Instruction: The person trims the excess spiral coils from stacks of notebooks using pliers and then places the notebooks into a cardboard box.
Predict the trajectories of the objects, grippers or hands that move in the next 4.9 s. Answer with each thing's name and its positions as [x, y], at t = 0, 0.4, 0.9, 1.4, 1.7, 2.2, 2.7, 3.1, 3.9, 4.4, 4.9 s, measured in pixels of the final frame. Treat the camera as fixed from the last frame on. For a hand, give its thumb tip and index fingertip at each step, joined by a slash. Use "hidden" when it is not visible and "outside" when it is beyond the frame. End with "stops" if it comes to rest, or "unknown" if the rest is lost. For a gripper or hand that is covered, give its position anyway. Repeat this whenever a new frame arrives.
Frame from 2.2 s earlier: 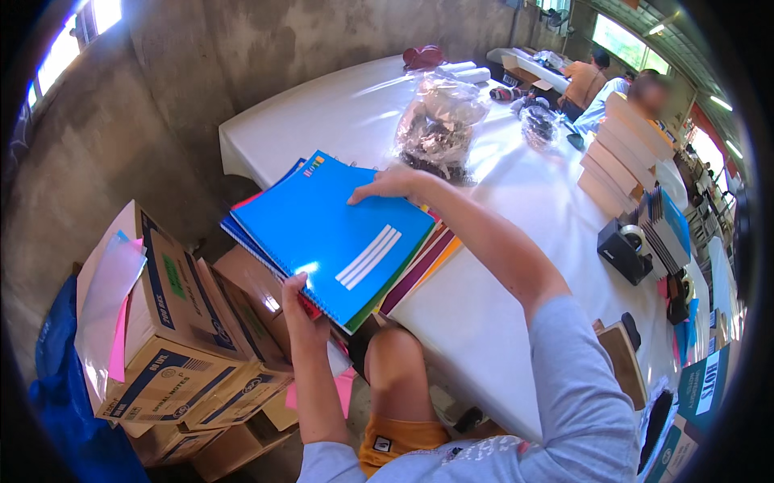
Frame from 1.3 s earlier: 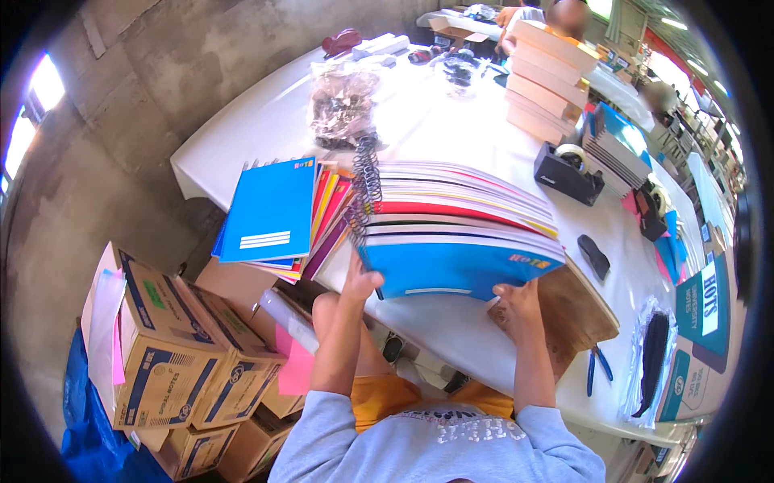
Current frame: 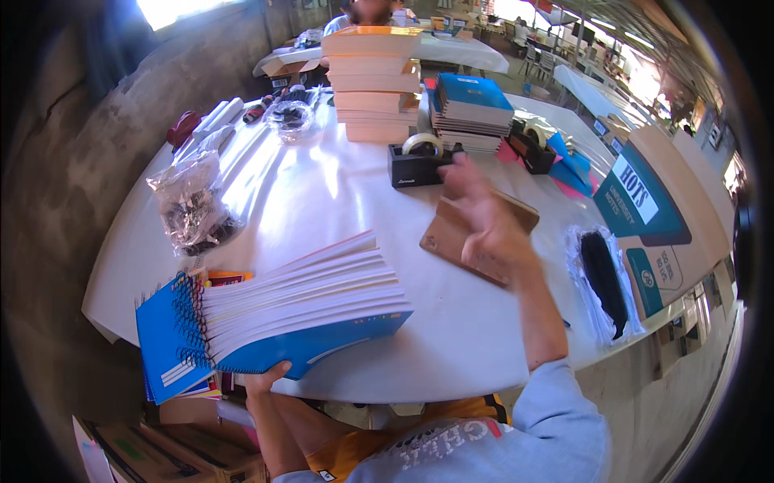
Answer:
stack of spiral notebooks: [296, 316] [293, 311] [353, 301] [404, 267] [381, 262] [336, 309] [342, 340] [332, 344] [344, 344] [359, 346] [343, 345]
blue-handled pliers: [565, 324] [565, 324] [565, 324] [565, 324] [565, 324] [538, 319] [470, 295] [460, 290] [454, 295] [467, 295] [466, 290]
wooden stand: [472, 235] [486, 225] stops
light blue spiral notebook: [312, 342] [279, 340] [367, 313] [437, 278] [371, 271] [356, 356] [376, 363] [362, 363] [374, 364] [396, 373] [375, 367]
left hand: [290, 365]/[276, 344] [284, 350]/[269, 328] [316, 367]/[221, 301] [305, 374]/[282, 335] [306, 337]/[310, 301] [281, 353]/[253, 340] [299, 391]/[280, 386] [310, 399]/[290, 396] [320, 402]/[299, 398] [329, 401]/[309, 398] [326, 401]/[304, 398]
right hand: [449, 256]/[454, 168] [419, 380]/[399, 259] [409, 311]/[398, 269] [487, 296]/[457, 258] [449, 317]/[449, 264] [527, 343]/[546, 311] [476, 308]/[471, 284] [463, 307]/[457, 280] [459, 305]/[454, 287] [473, 305]/[469, 282] [466, 307]/[465, 279]

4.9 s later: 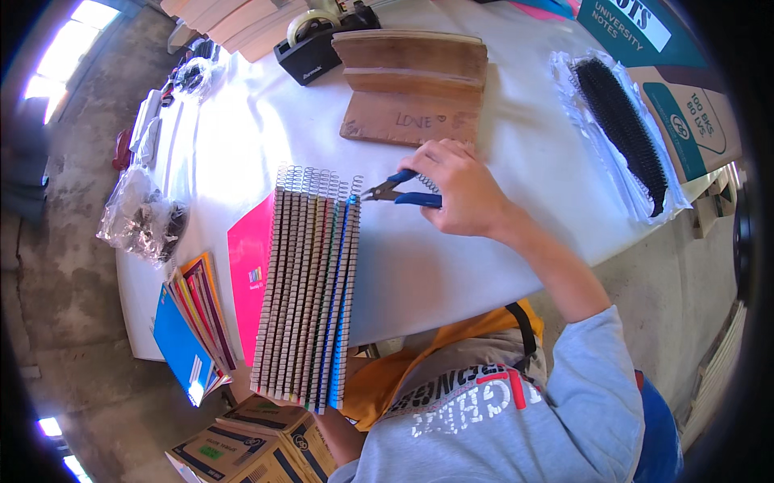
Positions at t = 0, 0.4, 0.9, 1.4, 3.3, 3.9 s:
stack of spiral notebooks: [302, 293] [306, 292] [319, 291] stops
blue-handled pliers: [400, 191] [394, 199] [406, 186] [399, 196] [384, 191] [377, 183]
light blue spiral notebook: [346, 304] [354, 306] [374, 301] stops
right hand: [424, 205]/[407, 169] [419, 205]/[401, 180] [428, 191]/[415, 166] [421, 199]/[403, 177] [406, 195]/[391, 176] [401, 186]/[385, 164]

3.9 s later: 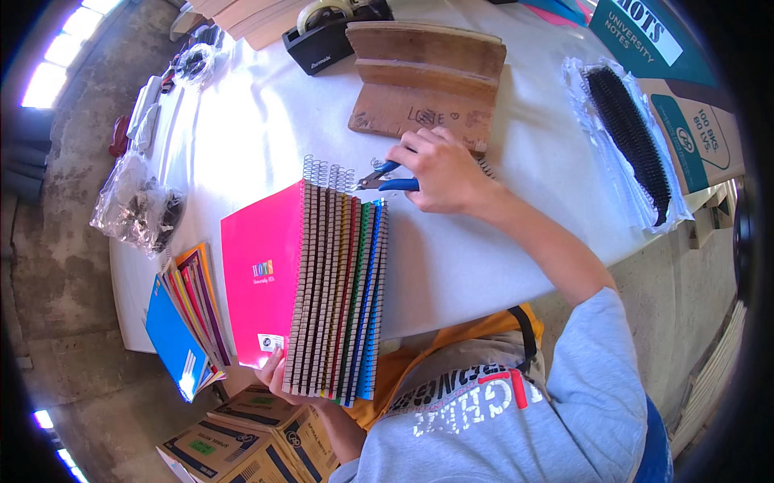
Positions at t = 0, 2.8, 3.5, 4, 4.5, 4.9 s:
blue-handled pliers: [387, 179] [375, 188] [373, 181] [371, 194] [360, 189] [364, 193]
right hand: [409, 183]/[394, 159] [394, 196]/[378, 169] [393, 192]/[379, 168] [393, 204]/[381, 183] [378, 197]/[364, 170] [379, 199]/[368, 180]

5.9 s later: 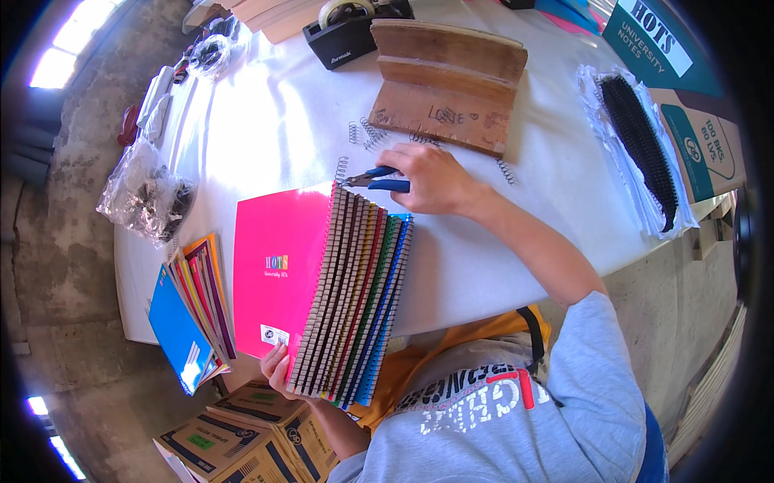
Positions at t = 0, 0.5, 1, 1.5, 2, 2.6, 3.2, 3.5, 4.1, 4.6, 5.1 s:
stack of spiral notebooks: [333, 290] [309, 296] [305, 273] [291, 290] [320, 320] [318, 322] [318, 321] [317, 317] [308, 309] stops
blue-handled pliers: [377, 180] [410, 149] [434, 226] [438, 280] [491, 227] [476, 246] [458, 282] [428, 286] [416, 294] [451, 280] [407, 292]
light blue spiral notebook: [389, 308] [348, 309] [329, 324] [301, 343] [310, 370] [310, 373] [308, 371] [309, 365] [308, 356] stops
left hand: [315, 357]/[286, 359] [277, 374]/[250, 360] [219, 314]/[217, 283] [230, 305]/[221, 282] [229, 291]/[220, 271] [227, 290]/[217, 271] [228, 287]/[217, 268] [224, 288]/[213, 267] [221, 287]/[210, 267] [223, 285]/[213, 264] [219, 281]/[208, 260]
right hand: [391, 190]/[380, 168] [409, 177]/[395, 152] [393, 298]/[401, 214] [379, 324]/[413, 256] [499, 196]/[447, 171] [505, 247]/[507, 216] [500, 257]/[480, 229] [448, 236]/[355, 238] [445, 239]/[359, 239] [505, 295]/[518, 261] [447, 242]/[333, 267]

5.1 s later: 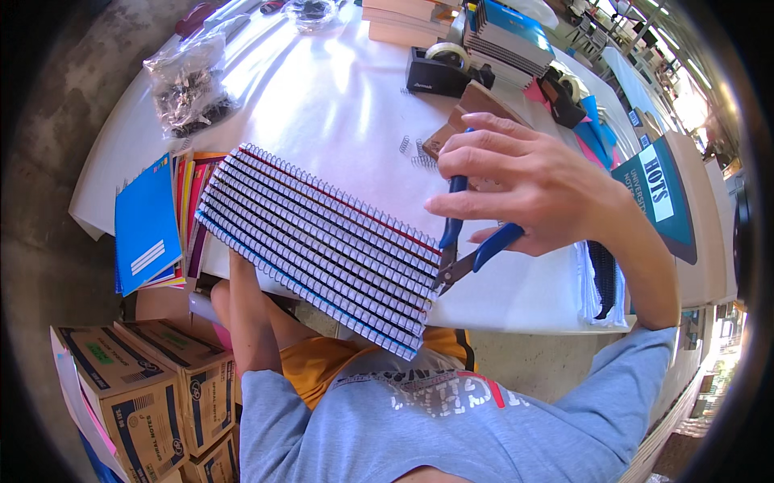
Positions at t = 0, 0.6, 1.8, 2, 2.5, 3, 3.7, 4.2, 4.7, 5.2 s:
stack of spiral notebooks: [321, 250] [332, 243] [334, 238] [335, 235] [342, 226] [338, 229] [347, 219] [349, 239] [337, 245] [321, 251]
blue-handled pliers: [466, 249] [472, 261] [470, 274] [476, 265] [487, 273] [483, 292] [496, 289] [522, 292] stops
light blue spiral notebook: [298, 292] [304, 286] [308, 278] [311, 275] [320, 268] [316, 270] [347, 272] [389, 274] [568, 113] [276, 213]
left hand: [261, 188]/[246, 168] [267, 192]/[252, 173] [266, 189]/[252, 170] [268, 193]/[254, 173] [274, 192]/[259, 172] [270, 197]/[255, 176] [266, 217]/[251, 197] [271, 277]/[250, 268] [312, 282]/[258, 246] [313, 279]/[257, 250]
right hand: [491, 233]/[442, 209] [506, 265]/[514, 237] [497, 248]/[482, 230] [514, 257]/[502, 233] [526, 277]/[524, 259] [523, 289]/[515, 270] [546, 313]/[529, 280] [480, 293]/[524, 240] [695, 114]/[688, 73] [369, 249]/[346, 198]

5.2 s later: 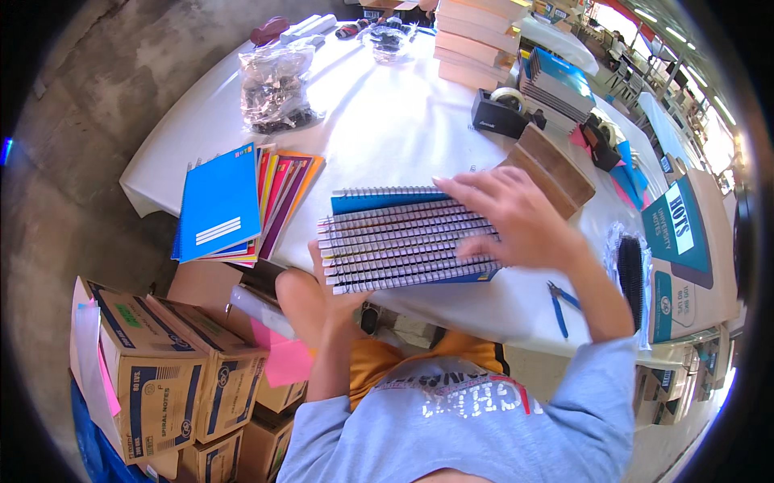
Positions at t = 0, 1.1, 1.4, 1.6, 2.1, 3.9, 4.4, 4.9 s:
light blue spiral notebook: [385, 199] [436, 205] [446, 206] [426, 233] [328, 243] hidden hidden hidden
brown spiral notebook: hidden [437, 201] [372, 206] [369, 243] [173, 257] [221, 217] [360, 235] [331, 247]
dark blue spiral notebook: [429, 277] [462, 278] [623, 192] [591, 169] [430, 229] [456, 208] [570, 194] [464, 219]
left hand: [394, 269]/[340, 240] [416, 187]/[409, 137] [320, 191]/[318, 183] [326, 227]/[317, 212] [120, 300]/[106, 285] [173, 241]/[161, 225] [319, 203]/[294, 193] [224, 195]/[212, 172]
right hand: [460, 237]/[447, 195] [535, 266]/[550, 241] [643, 244]/[650, 227] [647, 215]/[635, 196] [468, 235]/[465, 219] [491, 224]/[484, 211] [586, 208]/[557, 189] [495, 214]/[499, 190]

